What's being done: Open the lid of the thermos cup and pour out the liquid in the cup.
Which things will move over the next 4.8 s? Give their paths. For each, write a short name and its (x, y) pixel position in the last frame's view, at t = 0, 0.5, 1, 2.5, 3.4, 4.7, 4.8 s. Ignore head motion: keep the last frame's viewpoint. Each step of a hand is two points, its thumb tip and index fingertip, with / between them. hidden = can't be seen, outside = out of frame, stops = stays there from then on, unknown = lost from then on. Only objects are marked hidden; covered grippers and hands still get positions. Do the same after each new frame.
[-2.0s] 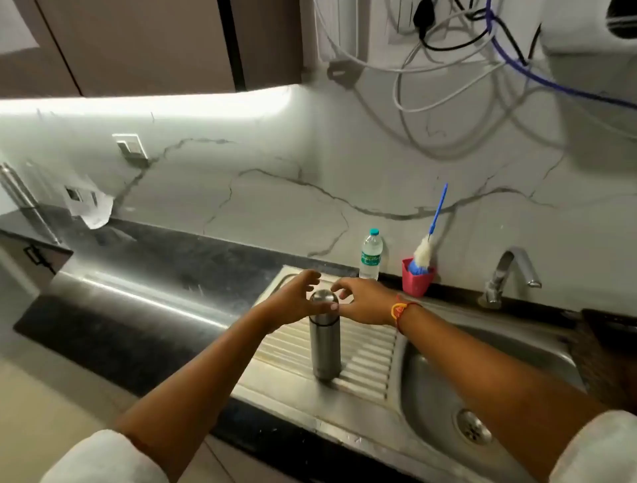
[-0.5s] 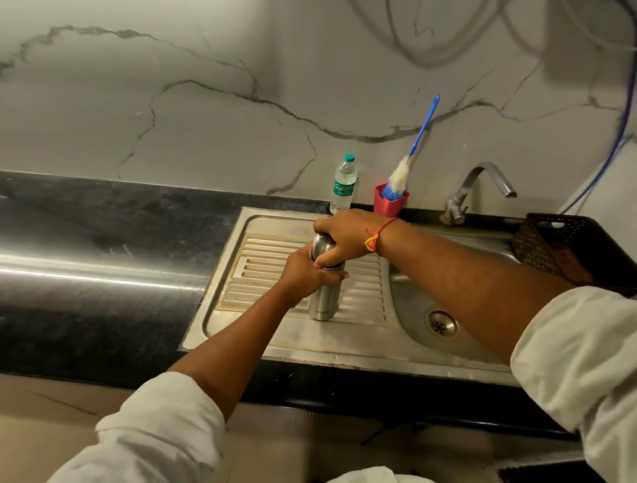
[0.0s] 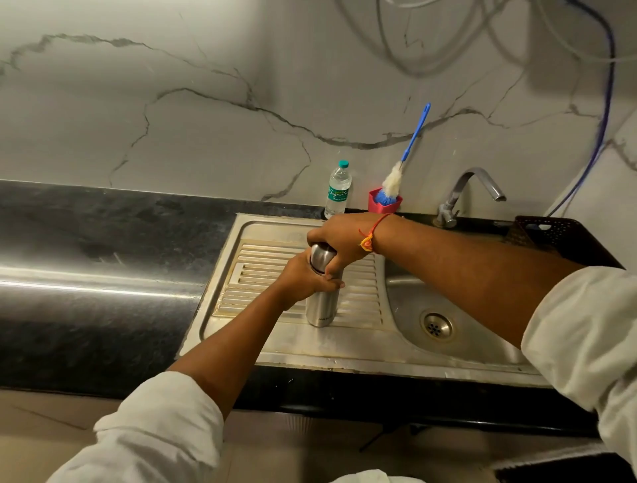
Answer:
stainless steel thermos body: (322, 298) (325, 300) (322, 299) (332, 299) (332, 286) (292, 271) (291, 272)
steel cup lid with black interior: (322, 258) (325, 256) (321, 260) (331, 257) (341, 218) (325, 274) (324, 272)
left hand: (341, 287)/(333, 263) (348, 277)/(327, 261) (342, 285)/(335, 260) (340, 288)/(335, 263) (338, 280)/(317, 247) (305, 270)/(285, 240) (305, 270)/(284, 241)
right hand: (321, 274)/(311, 248) (300, 254)/(322, 241) (322, 272)/(306, 252) (334, 271)/(311, 254) (337, 229)/(325, 208) (316, 291)/(328, 265) (317, 285)/(327, 262)

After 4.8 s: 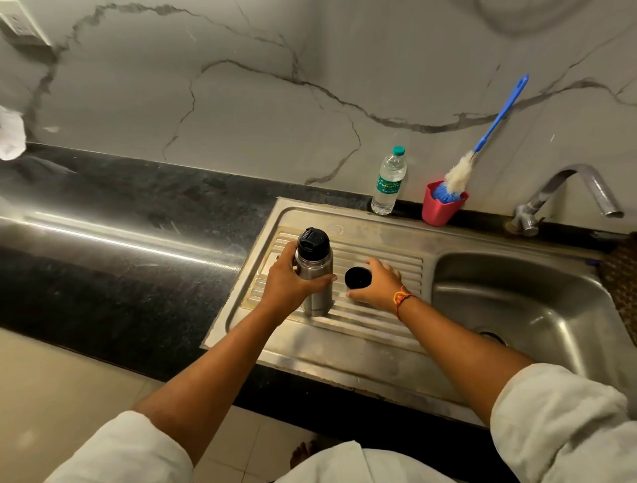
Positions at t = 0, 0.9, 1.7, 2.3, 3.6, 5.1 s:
black thermos stopper: (314, 243) (308, 240) (315, 247) (313, 245) (310, 238) (366, 305)
left hand: (333, 281)/(314, 244) (329, 281)/(321, 257) (325, 286)/(324, 253) (324, 285)/(324, 258) stops
right hand: (349, 292)/(365, 265) (289, 251)/(309, 232) (319, 261)/(291, 247) (318, 259)/(294, 242) (295, 257)/(303, 220) (364, 319)/(363, 297)

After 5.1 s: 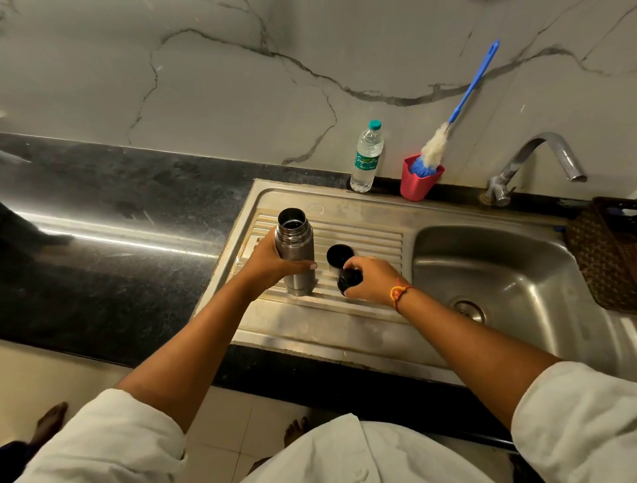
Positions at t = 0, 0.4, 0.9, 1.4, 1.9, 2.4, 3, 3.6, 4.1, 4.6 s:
stainless steel thermos body: (298, 256) (297, 256) (296, 256) (295, 256) (303, 243) (433, 241) (541, 287) (531, 290) (540, 294) (546, 294)
left hand: (312, 269)/(303, 237) (314, 270)/(304, 238) (309, 285)/(296, 241) (296, 293)/(271, 229) (296, 280)/(274, 212) (411, 259)/(394, 201) (493, 296)/(473, 237) (485, 303)/(455, 243) stops
right hand: (348, 294)/(345, 273) (343, 300)/(352, 273) (330, 279)/(355, 244) (279, 267)/(296, 225) (287, 237)/(309, 211) (418, 233)/(445, 203) (515, 290)/(519, 253) (517, 302)/(508, 270) (522, 308)/(513, 279) (523, 309)/(516, 279)

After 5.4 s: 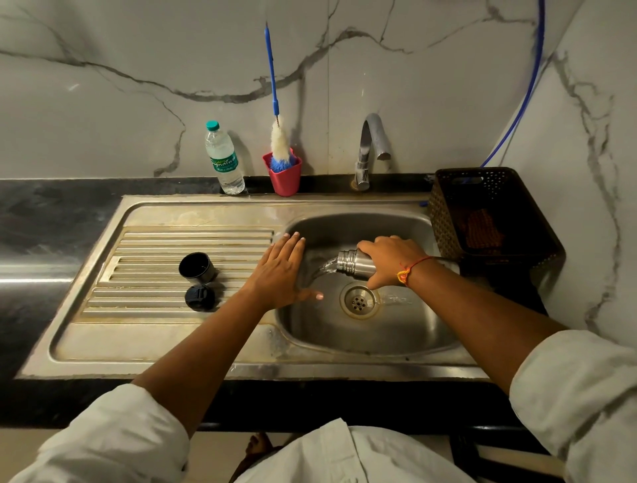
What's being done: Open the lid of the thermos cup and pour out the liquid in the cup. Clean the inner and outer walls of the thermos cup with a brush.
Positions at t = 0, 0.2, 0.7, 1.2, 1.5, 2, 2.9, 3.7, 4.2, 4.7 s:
stainless steel thermos body: (398, 269) (399, 267) (401, 262) (401, 257) (400, 252) (399, 246) (396, 237) (327, 253) (249, 215) (233, 196)
left hand: (325, 293)/(300, 236) (325, 295)/(302, 237) (324, 296)/(303, 240) (323, 298)/(303, 241) (322, 299)/(303, 243) (322, 300)/(301, 244) (319, 301)/(300, 245) (309, 275)/(285, 235) (268, 224)/(250, 198) (251, 199)/(229, 175)
right hand: (370, 288)/(366, 258) (371, 286)/(367, 256) (372, 285)/(365, 251) (374, 284)/(363, 248) (374, 282)/(362, 248) (376, 279)/(355, 245) (372, 266)/(355, 246) (310, 253)/(318, 217) (225, 196)/(240, 173) (256, 65)/(284, 58)

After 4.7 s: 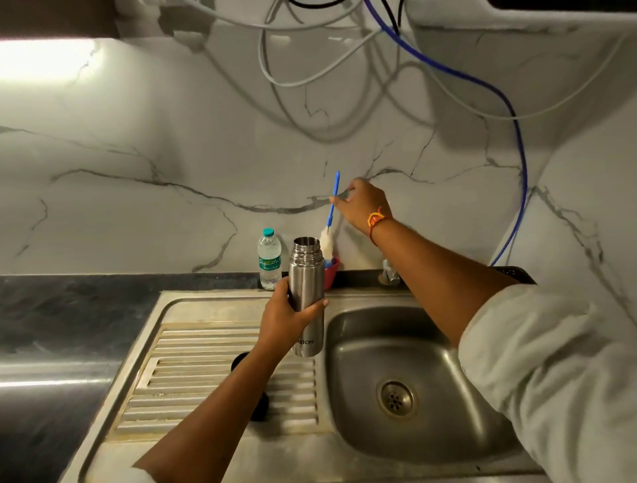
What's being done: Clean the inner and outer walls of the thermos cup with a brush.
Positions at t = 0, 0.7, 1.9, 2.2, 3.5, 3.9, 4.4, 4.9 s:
stainless steel thermos body: (307, 299) (293, 294) (296, 297) (301, 301) (325, 344) (336, 358) (321, 353) (295, 345)
blue and white bottle brush: (328, 230) (328, 217) (356, 209) (361, 230) (363, 307) (380, 318) (384, 309) (366, 319)
left hand: (326, 303)/(301, 280) (311, 298)/(288, 277) (315, 303)/(293, 276) (321, 307)/(297, 280) (347, 349)/(316, 330) (359, 365)/(326, 343) (345, 356)/(304, 335) (312, 342)/(292, 321)
right hand: (332, 196)/(348, 189) (336, 161)/(336, 168) (407, 163)/(407, 170) (432, 221)/(421, 226) (393, 358)/(388, 364) (401, 376)/(397, 381) (408, 371)/(400, 367) (404, 375)/(397, 355)

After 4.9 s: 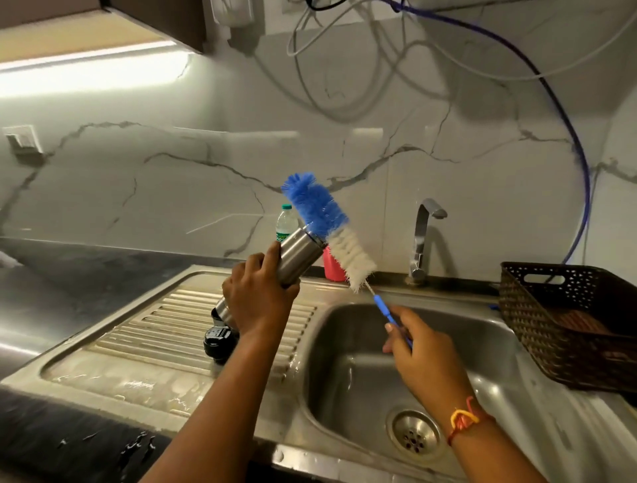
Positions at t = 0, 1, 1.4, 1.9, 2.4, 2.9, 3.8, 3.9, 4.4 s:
stainless steel thermos body: (272, 276) (238, 278) (255, 274) (270, 268) (281, 267) (264, 266) (261, 273) (262, 276) (263, 278)
blue and white bottle brush: (363, 280) (346, 290) (351, 279) (351, 284) (353, 282) (354, 291) (366, 278) (358, 281) (357, 287)
left hand: (292, 282)/(271, 245) (263, 279)/(244, 245) (277, 282)/(254, 246) (293, 282)/(262, 244) (294, 280)/(267, 241) (285, 277)/(258, 241) (275, 282)/(268, 244) (278, 283)/(273, 245) (276, 282)/(274, 248)
right hand: (390, 326)/(385, 303) (378, 330)/(373, 303) (378, 322)/(374, 300) (376, 323)/(356, 321) (377, 328)/(355, 330) (382, 334)/(358, 334) (382, 311)/(372, 297) (377, 316)/(371, 296) (379, 316)/(373, 299)

